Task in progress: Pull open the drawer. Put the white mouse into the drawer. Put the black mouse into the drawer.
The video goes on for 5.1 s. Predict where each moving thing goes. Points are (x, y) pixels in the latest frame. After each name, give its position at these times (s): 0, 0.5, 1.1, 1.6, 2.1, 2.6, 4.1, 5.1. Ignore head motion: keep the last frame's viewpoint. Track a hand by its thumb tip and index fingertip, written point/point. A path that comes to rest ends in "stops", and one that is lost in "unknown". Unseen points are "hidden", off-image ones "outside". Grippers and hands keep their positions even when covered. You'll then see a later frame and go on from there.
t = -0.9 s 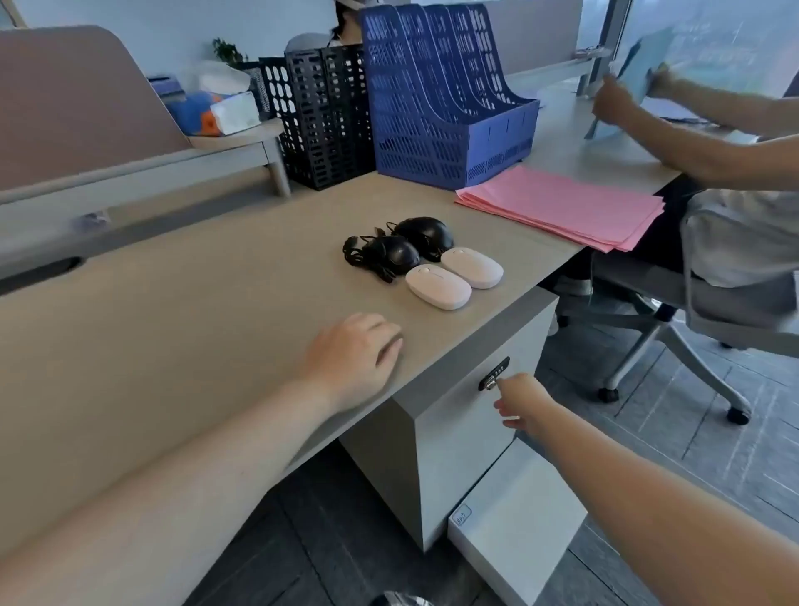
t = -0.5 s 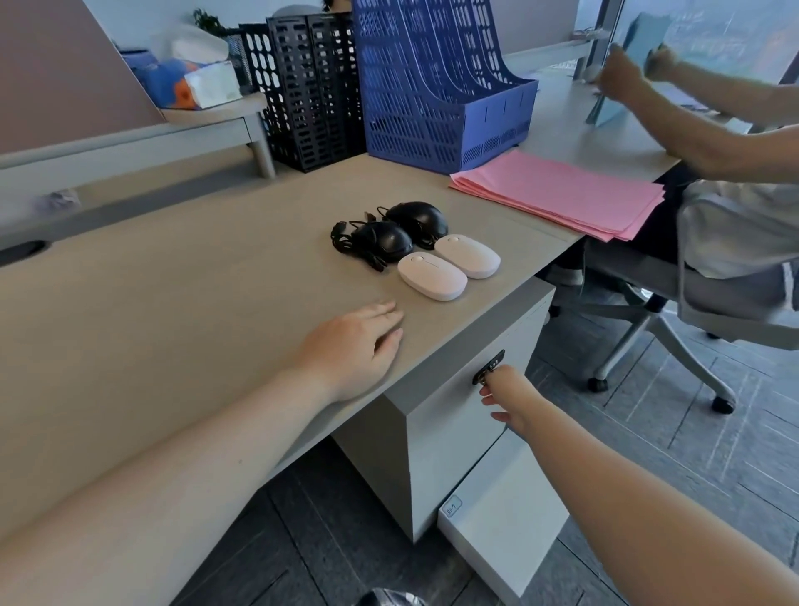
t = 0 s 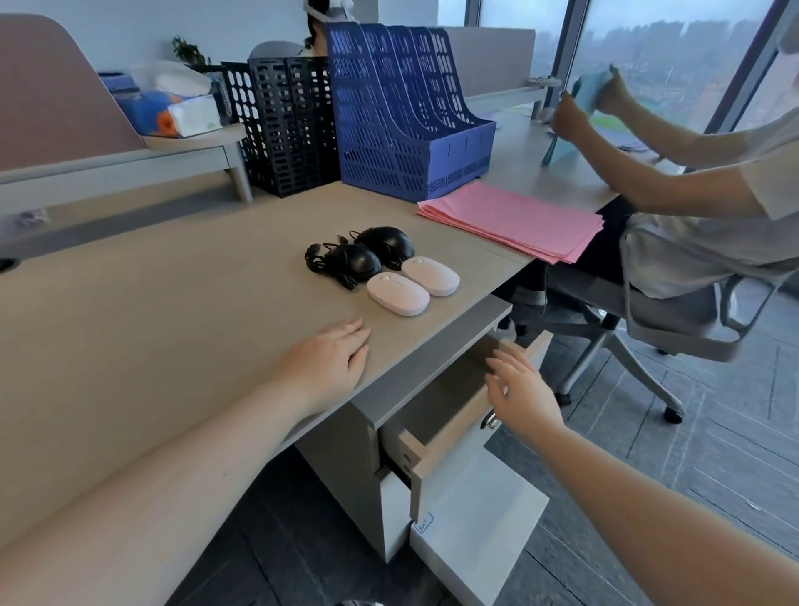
top cabinet drawer: (472, 412) (484, 427) (511, 461) (501, 457) stops
white wireless mouse: (398, 294) (398, 294) (398, 294) (398, 294) (405, 296) (460, 347) hidden (442, 420)
white wireless mouse: (431, 276) (431, 276) (431, 276) (431, 276) (426, 270) (492, 324) (468, 401) (468, 402)
left hand: (363, 341)/(371, 318) (371, 362)/(367, 334) (373, 360)/(366, 348) (395, 327)/(377, 322) (385, 306)/(409, 280) (439, 336)/(459, 314) (443, 411)/(449, 405) (388, 275)/(367, 239)
right hand: (490, 375)/(486, 365) (523, 402)/(537, 425) (595, 433)/(618, 466) (483, 338)/(498, 361) (419, 274)/(429, 258) (485, 341)/(498, 317) (478, 395)/(478, 392) (382, 251)/(391, 218)

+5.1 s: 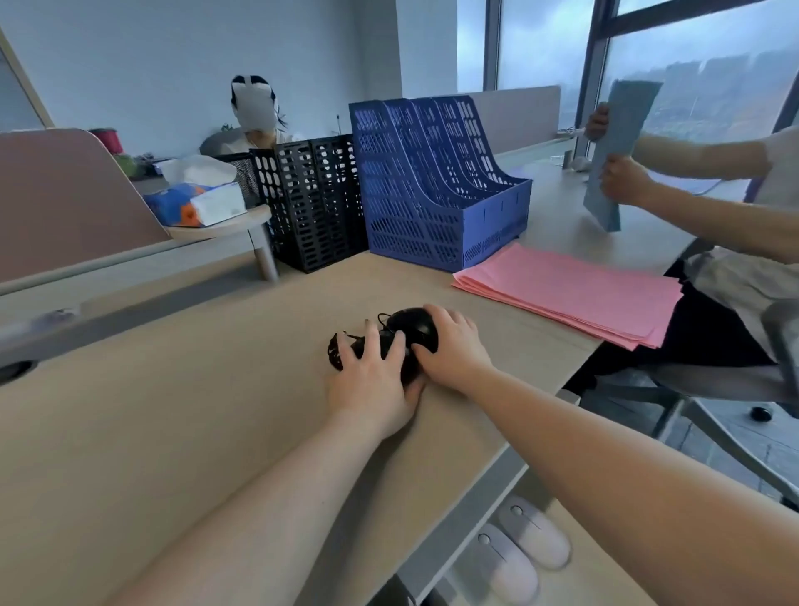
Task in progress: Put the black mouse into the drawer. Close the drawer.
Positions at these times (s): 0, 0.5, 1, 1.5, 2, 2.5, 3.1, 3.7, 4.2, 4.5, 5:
top cabinet drawer: (568, 556) (568, 556) (568, 556) (568, 556) (568, 556) (568, 556) (568, 556) outside (564, 566) (526, 526) (505, 501)
black wired mouse: (381, 356) (377, 352) (478, 429) (566, 567) outside outside outside outside outside outside hidden
black wired mouse: (416, 330) (424, 339) (576, 425) (667, 577) outside outside outside outside outside outside hidden
left hand: (424, 376)/(398, 330) (415, 375)/(401, 341) (511, 453)/(516, 430) (617, 605)/(608, 565) outside outside outside outside/(595, 602) (540, 458)/(519, 404) (447, 413)/(419, 376) (426, 416)/(397, 383)
right hand: (416, 344)/(425, 302) (418, 360)/(429, 313) (565, 449)/(583, 428) outside/(667, 588) outside/(634, 603) outside/(615, 578) outside/(615, 579) outside/(791, 591) (690, 566)/(714, 532) (612, 514)/(598, 513) (559, 509)/(543, 473)

